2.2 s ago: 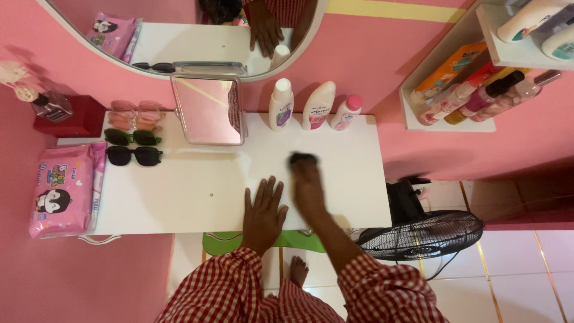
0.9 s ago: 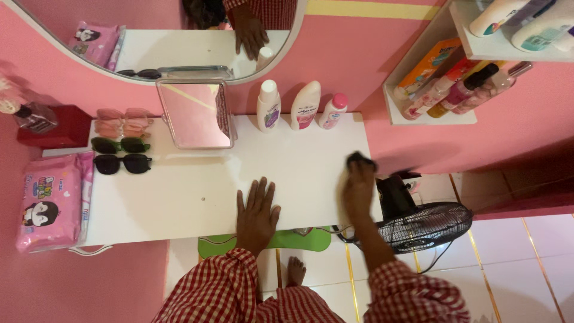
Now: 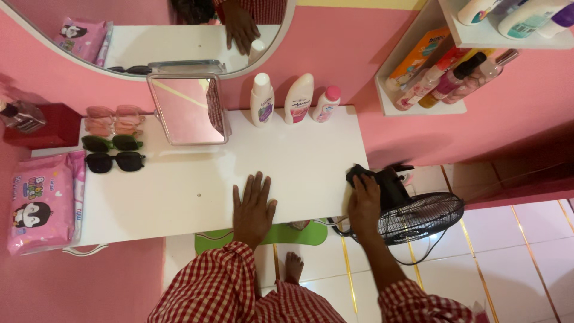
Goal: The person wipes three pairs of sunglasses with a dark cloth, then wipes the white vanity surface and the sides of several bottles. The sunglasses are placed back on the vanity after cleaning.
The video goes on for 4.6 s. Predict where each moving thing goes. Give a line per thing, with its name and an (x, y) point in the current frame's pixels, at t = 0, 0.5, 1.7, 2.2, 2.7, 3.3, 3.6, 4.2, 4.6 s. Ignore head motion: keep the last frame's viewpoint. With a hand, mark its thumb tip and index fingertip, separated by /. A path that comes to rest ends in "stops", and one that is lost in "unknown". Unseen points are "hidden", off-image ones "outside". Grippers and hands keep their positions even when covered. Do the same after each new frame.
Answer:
dark cloth: (358, 174) (357, 172) (182, 174) (111, 195) (86, 212) (210, 184) (273, 163) (299, 147) (295, 142)
left hand: (273, 202)/(266, 179) (275, 202)/(268, 179) (195, 193)/(183, 176) (126, 211)/(112, 198) (110, 228)/(89, 217) (206, 194)/(186, 177) (209, 202)/(198, 187) (232, 194)/(218, 178) (252, 138)/(228, 119)
right hand: (352, 192)/(353, 176) (348, 188)/(349, 173) (270, 188)/(267, 178) (250, 190)/(246, 179) (242, 193)/(238, 182) (205, 216)/(201, 198) (274, 183)/(268, 169) (295, 166)/(294, 151) (295, 159)/(290, 150)

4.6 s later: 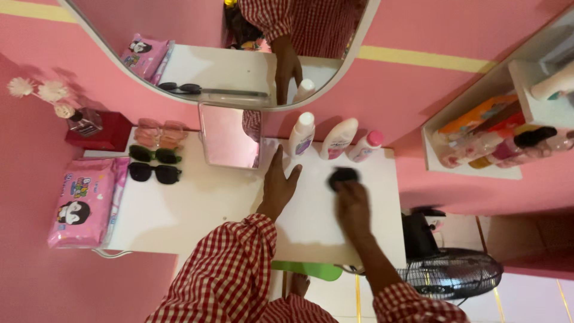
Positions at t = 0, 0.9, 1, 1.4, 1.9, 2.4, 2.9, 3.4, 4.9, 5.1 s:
dark cloth: (343, 178) (284, 148) (282, 144) (312, 185) (316, 193) (332, 177) (313, 210) (327, 192) (314, 224) (336, 170)
white lotion bottle with purple label: (301, 135) (270, 178) (265, 173) (274, 178) (309, 195) (318, 209) (320, 193) (321, 208) (311, 199) (316, 213)
left hand: (300, 167)/(279, 145) (276, 185)/(263, 174) (273, 189)/(261, 180) (279, 190)/(273, 184) (294, 192)/(307, 188) (302, 202)/(320, 208) (296, 195)/(323, 205) (303, 196)/(325, 202) (297, 198)/(304, 181) (308, 195)/(315, 179)
right hand: (340, 195)/(336, 184) (287, 173)/(279, 157) (284, 163)/(278, 147) (313, 197)/(310, 188) (312, 209)/(314, 200) (324, 193)/(327, 189) (308, 221)/(312, 215) (318, 200)/(324, 197) (308, 235)/(312, 229) (332, 180)/(334, 177)

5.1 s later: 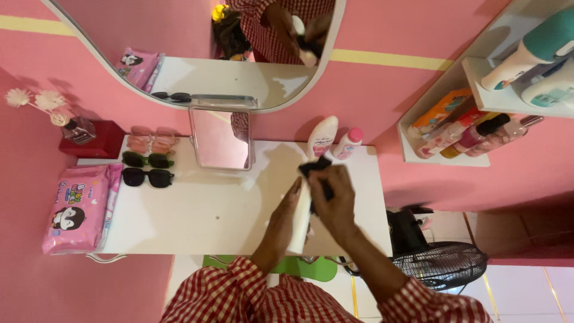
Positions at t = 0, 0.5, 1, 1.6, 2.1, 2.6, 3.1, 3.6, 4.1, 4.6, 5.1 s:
dark cloth: (317, 171) (333, 175) (329, 205) (338, 178) (325, 180) (319, 173) (306, 188) (294, 225) (304, 233) (313, 182) (320, 196)
white lotion bottle with purple label: (300, 214) (307, 209) (309, 207) (317, 201) (310, 204) (305, 219) (293, 183) (279, 174) (294, 184) (301, 182) (290, 154)
left hand: (292, 197)/(299, 182) (310, 223)/(309, 185) (306, 201)/(313, 199) (311, 188)/(319, 194) (302, 185)/(305, 169) (317, 209)/(318, 194) (295, 180)/(295, 176) (278, 177)/(277, 163) (314, 197)/(285, 167) (298, 193)/(289, 169) (288, 161)/(281, 144)
right hand: (313, 180)/(316, 177) (336, 158)/(332, 155) (334, 175)/(328, 176) (342, 162)/(338, 155) (330, 168)/(333, 153) (340, 167)/(324, 167) (306, 191)/(303, 183) (301, 193)/(291, 203) (298, 201)/(291, 206) (323, 166)/(315, 166) (319, 189)/(321, 179)

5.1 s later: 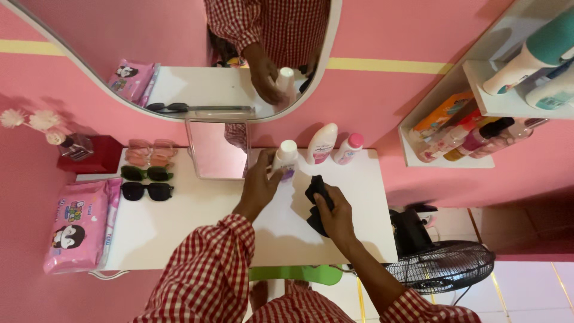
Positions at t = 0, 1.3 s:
dark cloth: (317, 203) (336, 212)
left hand: (283, 169)/(276, 152) (322, 181)/(302, 158)
right hand: (316, 196)/(318, 185) (336, 204)/(337, 195)

